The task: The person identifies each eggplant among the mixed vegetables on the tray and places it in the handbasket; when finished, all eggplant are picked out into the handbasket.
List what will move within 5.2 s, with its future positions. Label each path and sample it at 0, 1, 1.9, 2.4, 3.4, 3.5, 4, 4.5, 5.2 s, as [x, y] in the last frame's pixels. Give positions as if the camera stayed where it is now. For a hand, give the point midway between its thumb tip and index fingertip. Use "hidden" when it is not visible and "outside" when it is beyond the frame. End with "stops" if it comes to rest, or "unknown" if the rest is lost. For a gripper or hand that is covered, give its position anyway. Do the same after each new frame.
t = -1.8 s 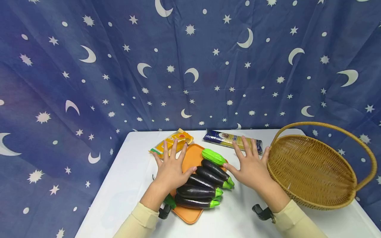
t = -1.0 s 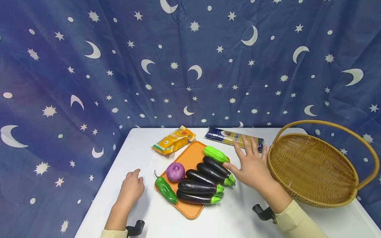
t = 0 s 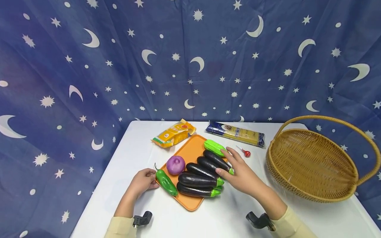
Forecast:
dark purple eggplant with green stem: [199, 180] [198, 181] [197, 180] [199, 178] [211, 157] [213, 155] [232, 143] [251, 139] [281, 144]
right hand: [217, 159] [210, 181] [209, 183] [210, 181] [224, 163] [226, 161] [245, 151] [265, 149] [294, 155]

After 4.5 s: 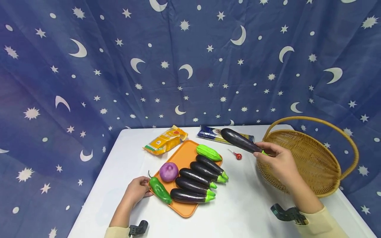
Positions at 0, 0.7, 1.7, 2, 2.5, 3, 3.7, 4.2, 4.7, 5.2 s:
dark purple eggplant with green stem: [240, 141] [270, 144] [289, 152] [286, 156] [285, 160] [283, 166] [284, 175] stops
right hand: [254, 149] [281, 154] [301, 162] [299, 164] [297, 167] [296, 171] [297, 175] [296, 164] [286, 151] [263, 154]

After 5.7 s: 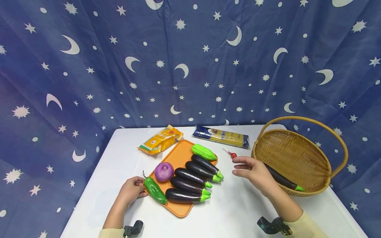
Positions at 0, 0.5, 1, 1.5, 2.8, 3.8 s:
dark purple eggplant with green stem: [186, 196] [186, 196] [186, 196] [185, 196] [185, 198] [189, 183]
right hand: [231, 167] [210, 184] [198, 193] [191, 200] [192, 199] [199, 185]

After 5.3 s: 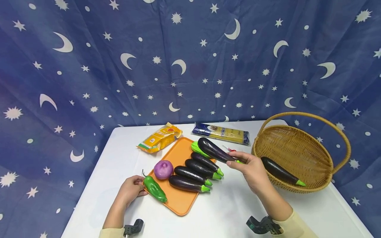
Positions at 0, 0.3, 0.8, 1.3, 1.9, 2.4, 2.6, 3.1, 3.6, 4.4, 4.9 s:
dark purple eggplant with green stem: [215, 151] [224, 150] [239, 146] [255, 146] [274, 148] [278, 149] [280, 151] [278, 160] [277, 163] [280, 170] [280, 170]
right hand: [227, 159] [234, 157] [250, 154] [264, 154] [281, 155] [286, 156] [289, 157] [288, 165] [287, 167] [276, 157] [254, 153]

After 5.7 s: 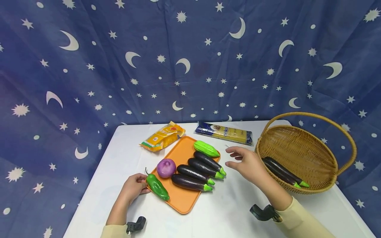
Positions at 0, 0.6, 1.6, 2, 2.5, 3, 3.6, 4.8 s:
dark purple eggplant with green stem: [190, 182] [190, 182] [187, 181] [185, 182] [184, 185] [187, 179] [194, 168] [216, 155]
right hand: [226, 157] [206, 166] [186, 181] [184, 183] [184, 185] [186, 180] [194, 170] [214, 155]

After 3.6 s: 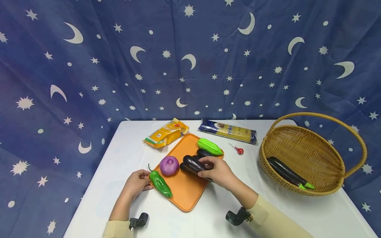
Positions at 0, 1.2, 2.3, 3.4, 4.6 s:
dark purple eggplant with green stem: [198, 166] [220, 153] [247, 148] [281, 147] [289, 162]
right hand: [198, 168] [219, 154] [245, 146] [277, 144] [287, 161]

